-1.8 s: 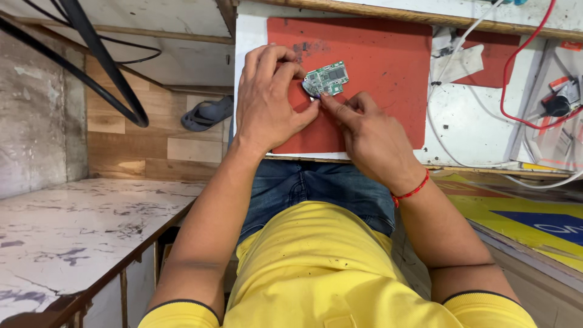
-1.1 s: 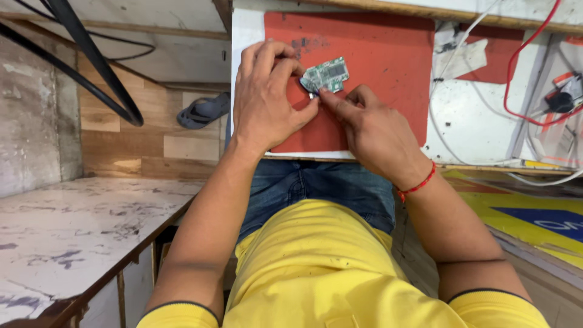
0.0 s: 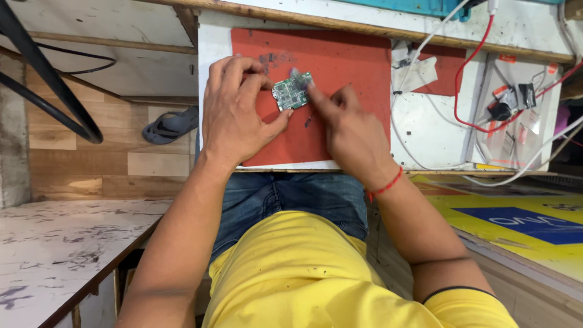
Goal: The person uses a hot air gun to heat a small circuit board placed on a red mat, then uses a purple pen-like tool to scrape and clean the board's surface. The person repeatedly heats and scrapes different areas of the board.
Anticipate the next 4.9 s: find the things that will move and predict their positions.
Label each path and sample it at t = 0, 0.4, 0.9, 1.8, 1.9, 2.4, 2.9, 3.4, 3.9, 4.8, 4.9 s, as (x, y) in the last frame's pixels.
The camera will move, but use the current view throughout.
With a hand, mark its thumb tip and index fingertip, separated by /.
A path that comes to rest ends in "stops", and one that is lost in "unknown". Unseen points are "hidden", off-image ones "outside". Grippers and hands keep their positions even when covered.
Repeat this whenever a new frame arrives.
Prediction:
purple cleaning brush: (308, 86) (302, 85) (312, 81) (296, 101) (316, 76) (310, 80) (310, 80) (311, 78) (310, 81) (310, 81) (303, 96)
left hand: (286, 113)/(269, 90) (287, 112)/(270, 90) (288, 113)/(273, 82) (284, 110)/(273, 84) (286, 109)/(273, 85) (290, 107)/(277, 82) (290, 109)/(279, 76) (290, 109)/(273, 83) stops
right hand: (335, 119)/(312, 89) (328, 119)/(308, 90) (332, 112)/(313, 82) (325, 127)/(300, 102) (331, 107)/(315, 80) (330, 110)/(313, 85) (332, 111)/(314, 84) (336, 110)/(317, 81) (337, 112)/(315, 83) (334, 113)/(314, 89) (331, 123)/(308, 96)

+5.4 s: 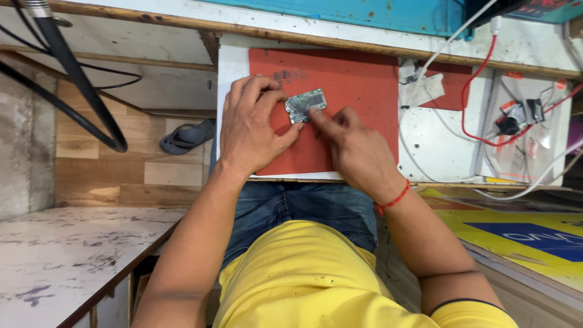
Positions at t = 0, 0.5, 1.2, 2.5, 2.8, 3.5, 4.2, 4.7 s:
purple cleaning brush: (309, 109) (299, 118) (295, 113) (307, 115) (296, 129) (314, 112) (302, 103) (306, 120)
small green circuit board: (306, 106) (307, 103) (301, 109) (299, 122) (298, 116) (297, 116) (291, 113) (292, 122)
left hand: (296, 127)/(284, 100) (295, 126)/(284, 97) (293, 131)/(280, 98) (292, 141)/(275, 115) (288, 138)/(273, 113) (290, 136)/(274, 111) (284, 133)/(268, 111) (285, 133)/(269, 108)
right hand: (333, 137)/(313, 111) (330, 140)/(307, 117) (310, 138)/(293, 109) (337, 142)/(314, 117) (323, 150)/(299, 127) (336, 139)/(317, 112) (325, 135)/(301, 102) (323, 133)/(303, 101)

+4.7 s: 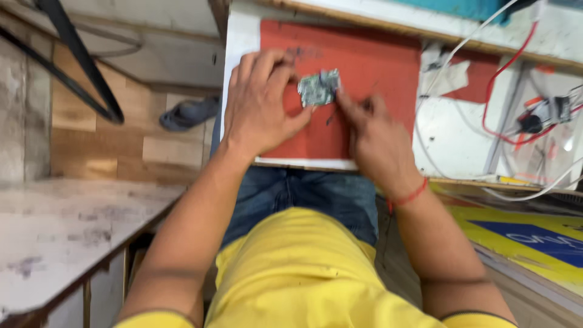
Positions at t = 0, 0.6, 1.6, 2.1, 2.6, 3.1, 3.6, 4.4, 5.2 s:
purple cleaning brush: (334, 87) (333, 75) (342, 63) (337, 64) (322, 86) (314, 85) (333, 72) (328, 81) (321, 89)
small green circuit board: (319, 88) (318, 80) (318, 78) (318, 76) (322, 81) (321, 75) (319, 71) (316, 74) (322, 75)
left hand: (310, 101)/(294, 71) (307, 103)/(292, 72) (309, 102)/(294, 75) (307, 98)/(294, 69) (308, 109)/(291, 67) (310, 100)/(295, 56) (306, 101)/(298, 67) stops
right hand: (353, 102)/(333, 65) (357, 111)/(333, 74) (368, 104)/(348, 69) (361, 100)/(342, 69) (348, 116)/(321, 79) (345, 111)/(314, 71) (361, 114)/(338, 78) (354, 115)/(330, 78) (356, 113)/(327, 88)

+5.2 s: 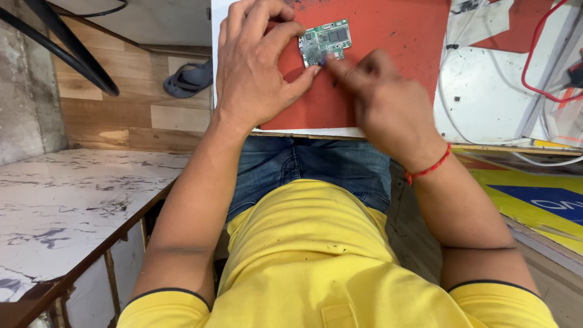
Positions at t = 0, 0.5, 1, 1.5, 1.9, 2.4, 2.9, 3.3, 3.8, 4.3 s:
purple cleaning brush: (325, 60) (333, 51) (327, 42) (334, 34) (330, 80) (315, 41) (339, 44) (326, 48) (343, 32) (334, 26)
left hand: (307, 74)/(297, 35) (309, 72)/(294, 37) (308, 73)/(286, 43) (308, 73)/(285, 39) (304, 69)/(290, 35) (305, 70)/(290, 38) (298, 70)/(287, 36) (300, 67)/(288, 32) (303, 67)/(287, 40) (305, 67)/(290, 37)
right hand: (363, 87)/(331, 58) (368, 84)/(340, 51) (358, 83)/(332, 49) (357, 67)/(337, 31) (362, 104)/(330, 59) (349, 95)/(324, 47) (368, 82)/(346, 44) (355, 80)/(330, 43) (368, 73)/(347, 34) (364, 83)/(343, 38)

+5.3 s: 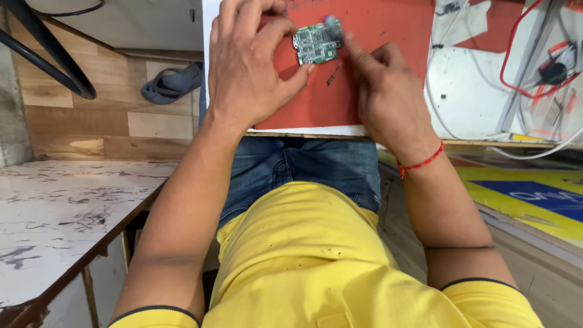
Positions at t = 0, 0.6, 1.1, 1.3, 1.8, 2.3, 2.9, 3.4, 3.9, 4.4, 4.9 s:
purple cleaning brush: (343, 35) (326, 55) (325, 52) (339, 31) (330, 35) (342, 33) (313, 65) (314, 63) (324, 54) (330, 41) (341, 29)
left hand: (304, 66)/(289, 39) (302, 72)/(290, 35) (305, 73)/(291, 37) (304, 73)/(290, 39) (303, 71)/(288, 34) (304, 73)/(289, 36) (304, 74)/(291, 35) (304, 72)/(292, 32) (302, 69)/(289, 31) (299, 69)/(291, 27) (304, 73)/(285, 36)
right hand: (368, 82)/(349, 42) (352, 89)/(331, 51) (352, 89)/(328, 50) (355, 75)/(341, 37) (347, 74)/(332, 39) (354, 71)/(342, 40) (341, 91)/(317, 59) (344, 90)/(319, 58) (357, 91)/(330, 52) (351, 81)/(332, 41) (353, 68)/(339, 31)

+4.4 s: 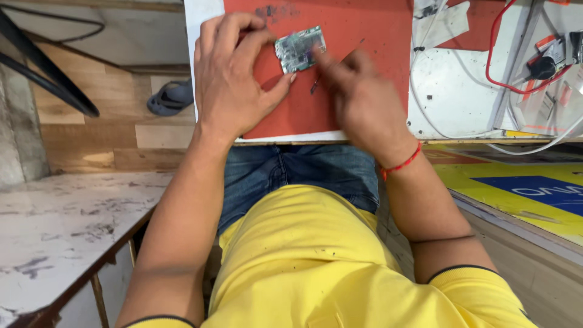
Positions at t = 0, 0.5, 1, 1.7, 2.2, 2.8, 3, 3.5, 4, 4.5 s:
purple cleaning brush: (312, 50) (322, 38) (297, 49) (295, 81) (299, 70) (321, 40) (320, 41) (330, 38) (319, 37) (316, 40)
right hand: (336, 86)/(314, 51) (337, 74)/(321, 41) (321, 82)/(297, 48) (317, 91)/(281, 54) (336, 101)/(310, 72) (342, 78)/(325, 46) (339, 79)/(323, 48) (348, 76)/(330, 42) (343, 77)/(323, 42) (344, 82)/(321, 45)

